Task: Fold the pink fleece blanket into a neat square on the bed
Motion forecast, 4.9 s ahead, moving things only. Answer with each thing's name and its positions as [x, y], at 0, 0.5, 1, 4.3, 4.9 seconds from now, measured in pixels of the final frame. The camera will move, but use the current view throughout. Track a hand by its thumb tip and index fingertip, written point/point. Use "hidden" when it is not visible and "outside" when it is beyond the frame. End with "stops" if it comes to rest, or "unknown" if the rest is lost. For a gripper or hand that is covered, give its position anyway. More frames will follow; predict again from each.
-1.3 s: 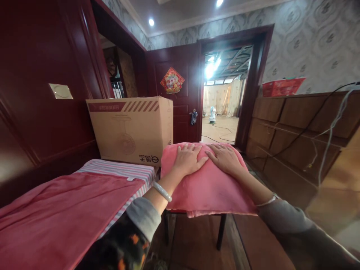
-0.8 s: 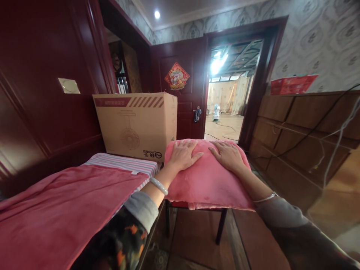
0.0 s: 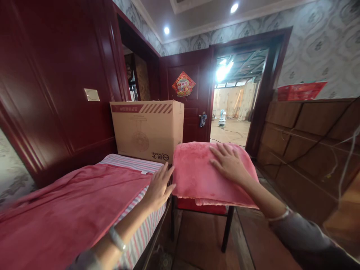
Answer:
large pink fleece blanket: [67, 211] [67, 211] [67, 211] outside outside
left hand: [173, 183]/[174, 167] outside unknown
right hand: [210, 160]/[208, 149] [137, 256]/[128, 247] [105, 253]/[100, 245] [153, 174]/[156, 173] [155, 166]/[158, 165]

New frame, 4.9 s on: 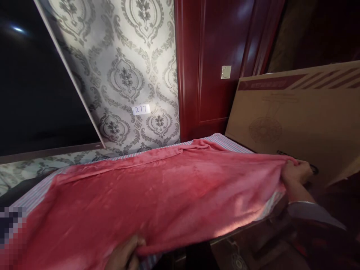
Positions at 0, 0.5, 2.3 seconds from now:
large pink fleece blanket: [155, 201] [153, 200] [175, 176]
right hand: [288, 163]/[292, 163] [275, 173]/[280, 168] [215, 137]/[216, 134]

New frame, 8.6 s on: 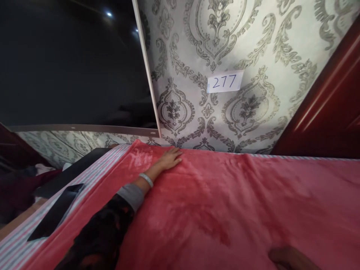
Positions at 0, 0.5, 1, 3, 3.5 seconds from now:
large pink fleece blanket: [225, 214] [224, 224] [227, 246] [218, 207] [219, 197]
left hand: [178, 157]/[179, 151] [163, 182]/[163, 171] outside/[31, 269] [229, 264]/[250, 249] [273, 234]/[292, 213]

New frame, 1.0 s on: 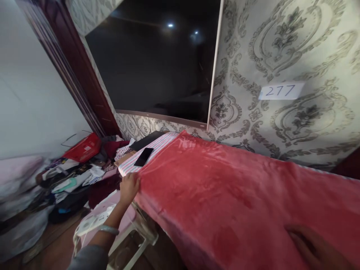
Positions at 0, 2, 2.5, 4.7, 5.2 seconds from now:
large pink fleece blanket: [247, 206] [245, 199] [249, 194] [258, 202] [270, 220]
left hand: [138, 178]/[137, 174] [247, 212]/[265, 203] [295, 218]/[321, 206] unknown

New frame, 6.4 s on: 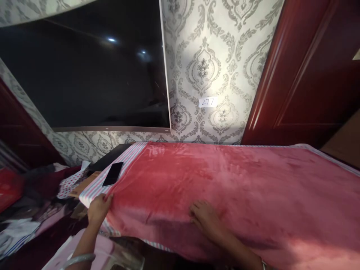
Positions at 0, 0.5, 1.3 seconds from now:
left hand: [112, 193]/[108, 201] [101, 188]/[101, 194] [109, 195]/[105, 198]
right hand: [195, 219]/[191, 218] [196, 215]/[194, 217] [208, 199]/[203, 197]

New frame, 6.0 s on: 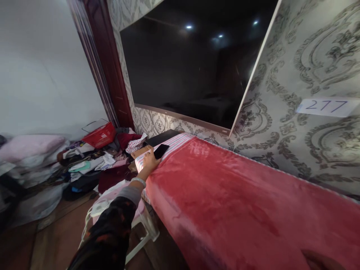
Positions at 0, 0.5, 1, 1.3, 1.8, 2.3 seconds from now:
large pink fleece blanket: [253, 214] [253, 214] [254, 222] [260, 224] [276, 241] [286, 244]
left hand: [159, 159]/[153, 150] [158, 155]/[152, 147] [161, 164]/[160, 165] [159, 162]/[158, 163] [149, 166]/[149, 164] [189, 180]/[190, 168]

